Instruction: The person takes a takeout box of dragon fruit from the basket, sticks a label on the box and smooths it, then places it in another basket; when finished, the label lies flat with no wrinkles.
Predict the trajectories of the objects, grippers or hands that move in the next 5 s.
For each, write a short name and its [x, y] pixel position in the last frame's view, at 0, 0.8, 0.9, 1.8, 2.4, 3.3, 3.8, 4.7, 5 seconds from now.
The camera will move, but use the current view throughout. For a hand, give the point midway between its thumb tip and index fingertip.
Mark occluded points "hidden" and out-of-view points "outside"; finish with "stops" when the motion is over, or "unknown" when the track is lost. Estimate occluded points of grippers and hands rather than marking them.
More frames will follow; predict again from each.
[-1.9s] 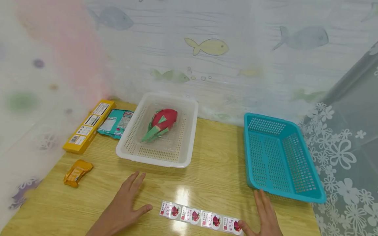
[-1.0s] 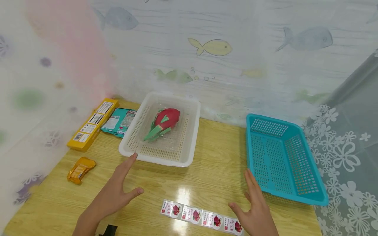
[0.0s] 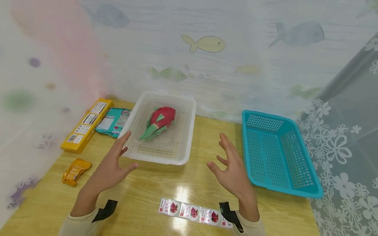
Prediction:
left hand: [134, 147] [133, 128] [132, 126] [139, 109] [146, 108] [149, 109] unknown
right hand: [211, 147] [196, 122] [195, 120] [182, 105] [176, 104] [172, 110] [170, 110] [166, 116] [165, 118]

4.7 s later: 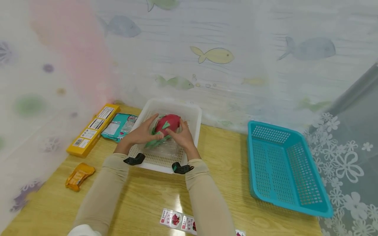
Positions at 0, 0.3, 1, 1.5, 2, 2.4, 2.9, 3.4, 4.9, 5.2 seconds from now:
clear takeout box of dragon fruit: [165, 132] [165, 132] [165, 132] [166, 130] [167, 128] [170, 126] [175, 124] [188, 128] [224, 149] [223, 152]

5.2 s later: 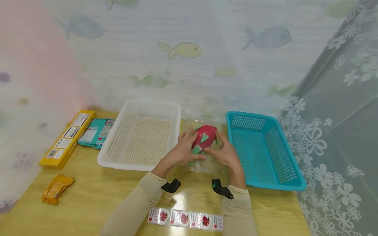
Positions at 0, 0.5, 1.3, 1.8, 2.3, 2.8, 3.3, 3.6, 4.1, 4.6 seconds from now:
clear takeout box of dragon fruit: [204, 144] [202, 146] [200, 148] [201, 147] [201, 147] [201, 147] [198, 151] stops

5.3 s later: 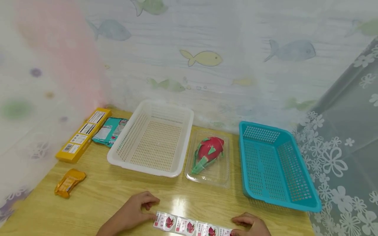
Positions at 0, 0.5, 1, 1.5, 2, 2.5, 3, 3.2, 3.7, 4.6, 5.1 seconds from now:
strip of dragon fruit labels: [196, 228] [196, 228] [196, 227] [196, 225] [193, 230] [202, 219] [199, 219] [198, 215] [195, 202] [201, 199] [198, 163]
single dragon fruit label: [165, 222] [165, 222] [166, 220] [166, 220] [171, 214] [181, 187] [200, 192] [206, 180] [209, 169] [211, 199] [216, 188]
left hand: [158, 210] [159, 214] [159, 216] [158, 215] [169, 205] [190, 190] [206, 184] [208, 173] [206, 187] [196, 201] [181, 173]
right hand: [229, 224] [227, 225] [227, 224] [227, 225] [224, 221] [212, 206] [200, 192] [205, 187] [209, 177] [202, 199] [209, 181]

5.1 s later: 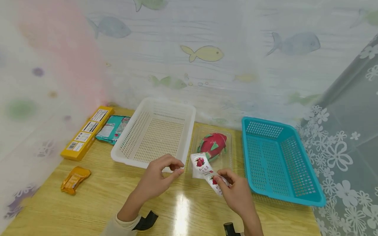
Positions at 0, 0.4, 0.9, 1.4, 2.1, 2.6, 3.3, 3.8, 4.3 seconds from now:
strip of dragon fruit labels: [200, 159] [211, 145] [208, 147] [206, 147] [207, 160] [208, 164] [206, 164] [199, 174] [191, 191]
single dragon fruit label: [218, 184] [215, 177] [206, 174] [206, 175] [207, 177] [206, 178] [205, 180] [202, 175] [194, 200]
left hand: [183, 169] [202, 176] [201, 169] [204, 169] [206, 172] [207, 173] [205, 173] [199, 171] [192, 183]
right hand: [212, 177] [215, 170] [215, 166] [208, 168] [209, 170] [209, 171] [207, 173] [201, 183] [202, 201]

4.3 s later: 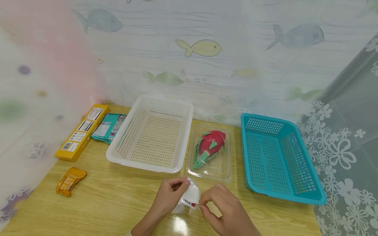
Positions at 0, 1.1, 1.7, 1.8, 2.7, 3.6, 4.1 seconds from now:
strip of dragon fruit labels: [188, 193] [217, 198] stops
single dragon fruit label: [191, 204] [217, 168] [216, 164] [215, 165] [218, 153] [214, 147] [213, 147]
left hand: [190, 184] [174, 211] [201, 168] [206, 166] [212, 161] [208, 156] [207, 157]
right hand: [199, 204] [223, 165] [220, 157] [220, 156] [216, 143] [211, 139] [209, 139]

